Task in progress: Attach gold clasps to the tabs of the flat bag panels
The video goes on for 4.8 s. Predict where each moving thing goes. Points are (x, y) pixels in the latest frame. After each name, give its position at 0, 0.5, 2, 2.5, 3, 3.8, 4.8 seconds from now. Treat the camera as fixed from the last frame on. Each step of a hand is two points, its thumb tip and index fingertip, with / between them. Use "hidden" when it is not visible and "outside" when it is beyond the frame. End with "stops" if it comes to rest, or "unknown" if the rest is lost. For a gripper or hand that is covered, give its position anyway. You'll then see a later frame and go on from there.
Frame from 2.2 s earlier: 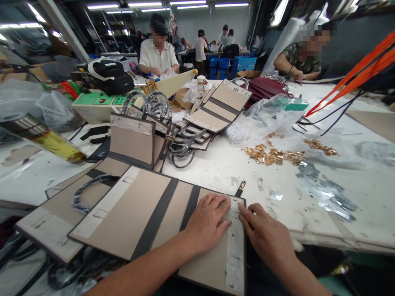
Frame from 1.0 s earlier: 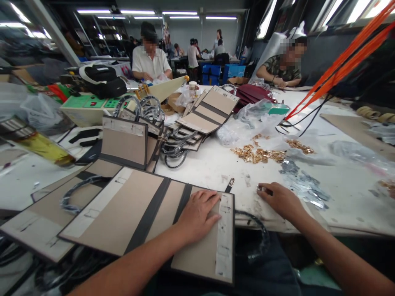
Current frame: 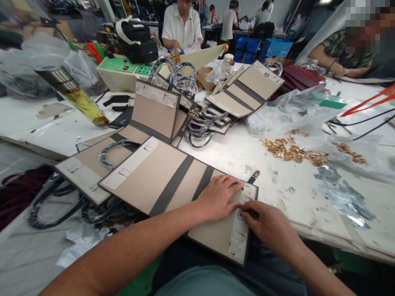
wooden-handled hand tool: (252, 214) (281, 205) (370, 206) (357, 201) (345, 197) (257, 192) (254, 192)
small silver backing plate: hidden hidden hidden hidden (320, 189) (242, 188) (241, 190)
left hand: (242, 205)/(246, 185) (238, 199)/(246, 183) (234, 200)/(243, 184) (238, 204)/(244, 185) (237, 204)/(244, 184) (239, 211)/(242, 189) (238, 211)/(243, 189)
right hand: (246, 212)/(241, 212) (268, 200)/(263, 198) (347, 194)/(341, 199) unknown

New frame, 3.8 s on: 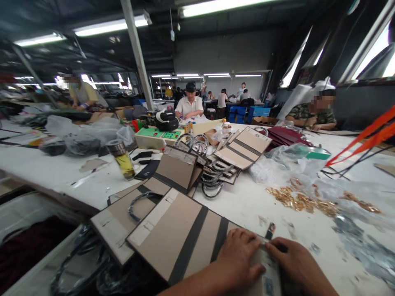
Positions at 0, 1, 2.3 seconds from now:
wooden-handled hand tool: (281, 247) (278, 248) (277, 239)
left hand: (268, 273)/(265, 244) (267, 275)/(265, 243) (266, 250)/(267, 242)
right hand: (265, 242)/(267, 252) (266, 240)/(273, 254) (269, 241)/(275, 248)

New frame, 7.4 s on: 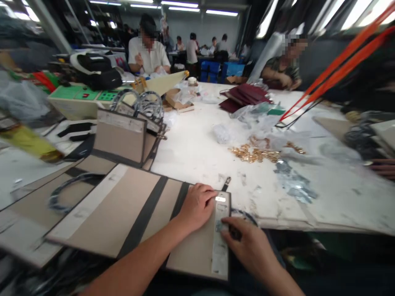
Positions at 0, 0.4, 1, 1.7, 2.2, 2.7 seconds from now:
wooden-handled hand tool: (234, 233) (220, 217) (223, 215) (248, 220) (236, 215) (225, 218)
left hand: (210, 199)/(217, 196) (205, 197)/(213, 189) (200, 248)/(218, 228) (211, 280)/(219, 229) (214, 280)/(219, 229) (211, 283)/(218, 232)
right hand: (222, 231)/(218, 222) (214, 220)/(215, 215) (219, 220)/(218, 219) (246, 195)/(252, 213) (248, 194)/(248, 208) (218, 198)/(225, 220)

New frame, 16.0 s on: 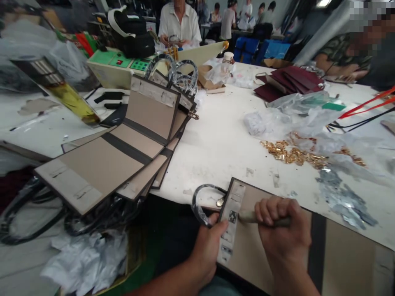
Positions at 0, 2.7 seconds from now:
right hand: (291, 201)/(284, 219) outside

